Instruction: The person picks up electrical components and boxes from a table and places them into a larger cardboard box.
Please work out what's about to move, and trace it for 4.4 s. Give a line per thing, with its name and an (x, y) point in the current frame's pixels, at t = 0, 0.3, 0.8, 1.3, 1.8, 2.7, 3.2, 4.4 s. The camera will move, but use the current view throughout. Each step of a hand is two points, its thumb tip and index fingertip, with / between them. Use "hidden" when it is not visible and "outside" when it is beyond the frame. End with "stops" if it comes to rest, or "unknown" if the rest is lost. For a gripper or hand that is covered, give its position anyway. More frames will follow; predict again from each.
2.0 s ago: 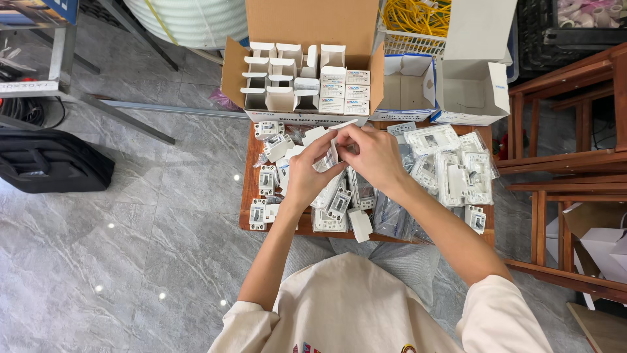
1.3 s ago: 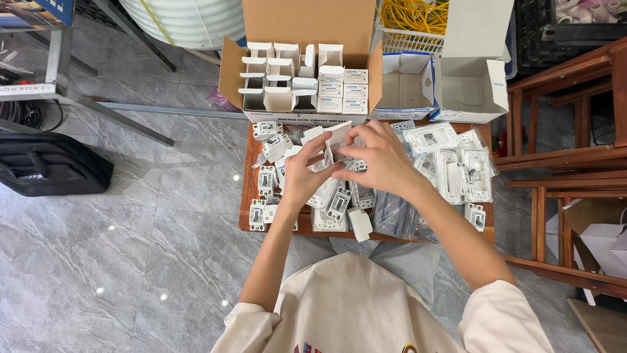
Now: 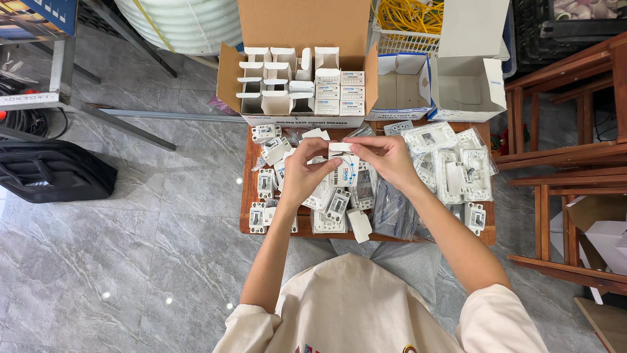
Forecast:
small white product box with blue logo: (343, 165) (343, 166) (343, 165) (345, 160) (350, 78) (346, 55) (349, 65) (348, 66)
left hand: (339, 161)/(327, 147) (340, 162)/(333, 142) (340, 161)/(336, 155) (344, 164)/(339, 157) (320, 152)/(317, 135) (314, 171)/(315, 162) (313, 170)/(314, 163) (321, 167)/(286, 147)
right hand: (350, 149)/(347, 141) (353, 153)/(350, 143) (348, 165)/(347, 152) (346, 161)/(341, 156) (363, 85)/(355, 58) (349, 60)/(342, 44) (357, 75)/(346, 60) (339, 165)/(338, 155)

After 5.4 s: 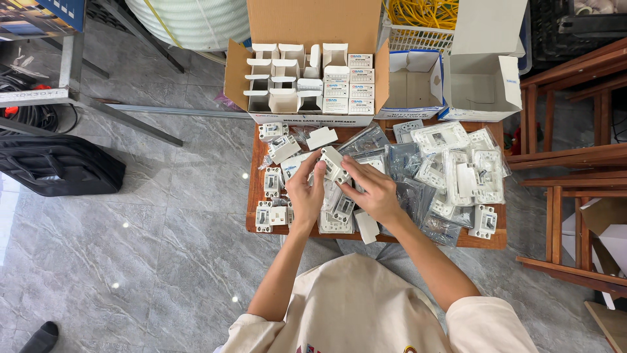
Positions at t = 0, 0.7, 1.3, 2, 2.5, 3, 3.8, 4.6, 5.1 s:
small white product box with blue logo: (310, 101) (310, 101) (310, 101) (310, 101) (310, 101) (310, 101) (335, 110) (328, 145) (339, 151)
white switch module: (333, 165) (333, 167) (337, 178) (342, 168) (342, 166) (339, 169) (344, 173) stops
left hand: (322, 164)/(320, 151) (330, 181)/(325, 159) (321, 176)/(337, 156) (341, 179)/(325, 151) (338, 172)/(323, 155) (307, 107)/(303, 92) (317, 84)/(316, 79) (340, 149)/(328, 122) (337, 167)/(327, 134)
right hand: (341, 180)/(340, 164) (338, 183)/(347, 163) (336, 192)/(350, 166) (354, 180)/(356, 154) (349, 178)/(351, 157) (346, 184)/(350, 160) (345, 139)/(367, 101) (337, 169)/(345, 132) (370, 143)/(365, 121)

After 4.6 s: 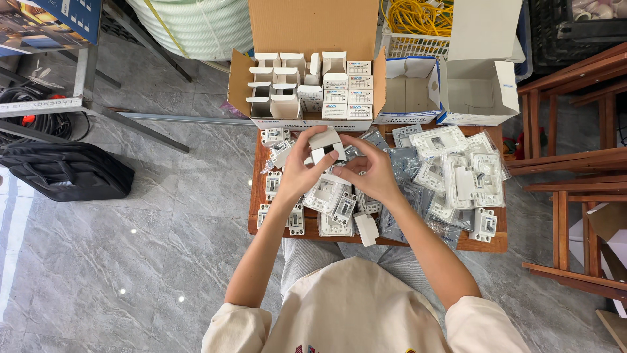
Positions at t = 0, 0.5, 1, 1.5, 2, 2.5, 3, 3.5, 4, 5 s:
small white product box with blue logo: (326, 149) (337, 155) (323, 158) (307, 157) (308, 164) (315, 170) (317, 176) (250, 182) (259, 179) (301, 173)
white switch module: (338, 174) (338, 174) (338, 174) (338, 172) (342, 153) (335, 165) (317, 164) (248, 172) (255, 169) (301, 163)
small clear bag of screws: hidden hidden hidden hidden hidden hidden hidden (303, 142) (300, 139) (338, 154)
left hand: (337, 153)/(325, 127) (333, 170)/(324, 139) (313, 162)/(312, 142) (285, 149)/(297, 136) (308, 157)/(312, 145) (326, 165)/(327, 153) (311, 159)/(322, 152) (230, 177)/(239, 164) (240, 173)/(249, 160) (284, 163)/(293, 150)
right hand: (334, 172)/(341, 137) (366, 147)/(361, 125) (356, 146)/(352, 130) (341, 184)/(351, 169) (359, 164)/(357, 141) (348, 172)/(339, 149) (329, 187)/(324, 159) (302, 142)/(304, 138) (300, 138)/(304, 143) (338, 145)/(339, 139)

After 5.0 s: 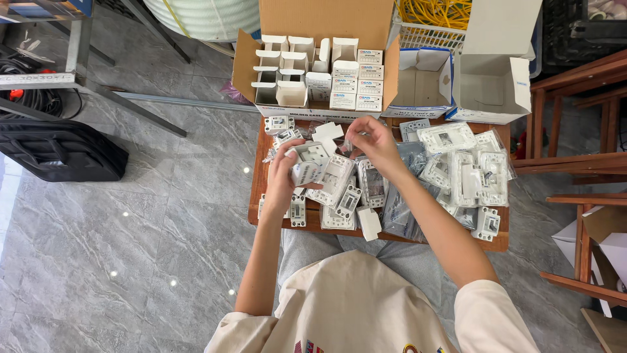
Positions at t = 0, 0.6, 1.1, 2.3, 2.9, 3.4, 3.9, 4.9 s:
small white product box with blue logo: (310, 164) (339, 165) (342, 168) (344, 170) (346, 170) (345, 171) stops
white switch module: (312, 154) (342, 159) hidden hidden hidden hidden hidden hidden
small clear bag of screws: (347, 145) (359, 141) (343, 153) hidden hidden hidden hidden hidden
left hand: (292, 152)/(301, 140) (331, 158)/(333, 145) (339, 161)/(342, 145) (338, 156)/(340, 140) (340, 152)/(352, 142) (326, 149)/(352, 153) (327, 154)/(347, 150) (337, 161)/(345, 148)
right hand: (348, 136)/(349, 130) (367, 143)/(371, 132) (347, 162)/(348, 158) (344, 166)/(358, 140) (354, 141)/(349, 133) (351, 154)/(348, 141) (352, 163)/(348, 151) (345, 178)/(341, 163)

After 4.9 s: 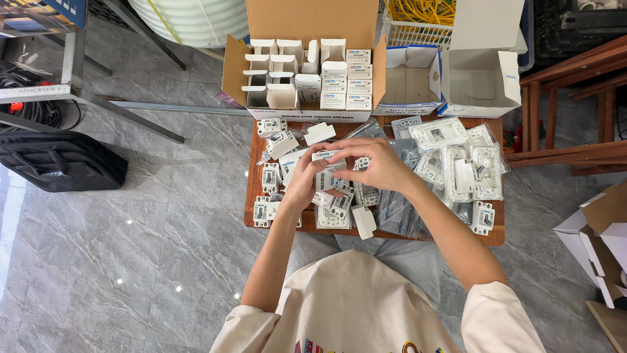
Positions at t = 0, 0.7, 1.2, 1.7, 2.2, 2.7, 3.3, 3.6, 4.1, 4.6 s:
small white product box with blue logo: (329, 170) (316, 93) (304, 89) (305, 96) stops
small white product box with blue logo: (334, 70) (334, 70) (334, 70) (334, 70) (332, 72) (329, 62) (314, 126) (312, 133) (326, 152) (329, 152)
left hand: (326, 160)/(335, 147) (287, 145)/(293, 142) (287, 147)/(292, 144) (288, 148)/(294, 147) (290, 151)/(295, 149) (294, 148)/(299, 147) (327, 141)/(306, 120) (330, 141)/(300, 121) (321, 158)/(297, 136) (321, 153)/(312, 141)
right hand: (333, 176)/(328, 162) (320, 95)/(317, 78) (308, 97)/(300, 86) (305, 111)/(307, 101) (342, 73)/(342, 64) (347, 49)/(347, 48) (322, 130)/(319, 126) (316, 146)/(314, 142) (335, 141)/(335, 117) (338, 143)/(344, 134)

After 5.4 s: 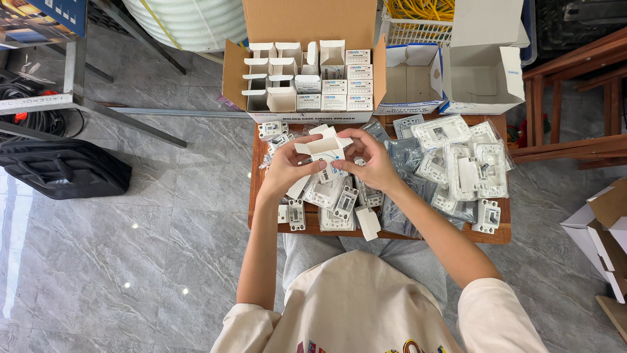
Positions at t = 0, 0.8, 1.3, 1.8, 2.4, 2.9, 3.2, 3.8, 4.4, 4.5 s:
small white product box with blue logo: (327, 157) (327, 136) (326, 132) (326, 132) (326, 132) (326, 132) (326, 132) (326, 132) (329, 136) (331, 134)
white switch module: (345, 202) (345, 202) (345, 204) (346, 167) (334, 147) (336, 152) (333, 158) (340, 171) (365, 152) (369, 144)
left hand: (327, 169)/(319, 137) (315, 157)/(305, 139) (314, 162)/(307, 149) (336, 174)/(326, 155) (335, 164)/(327, 147) (324, 160)/(322, 138) (341, 172)/(316, 144) (338, 180)/(325, 144) (333, 150)/(305, 134) (335, 148)/(308, 136)
right hand: (334, 166)/(340, 133) (335, 146)/(338, 112) (355, 219)/(335, 187) (348, 181)/(345, 156) (345, 152)/(350, 133) (349, 148)/(344, 141) (345, 156)/(343, 144) (354, 164)/(348, 164) (373, 159)/(363, 128) (378, 150)/(373, 122)

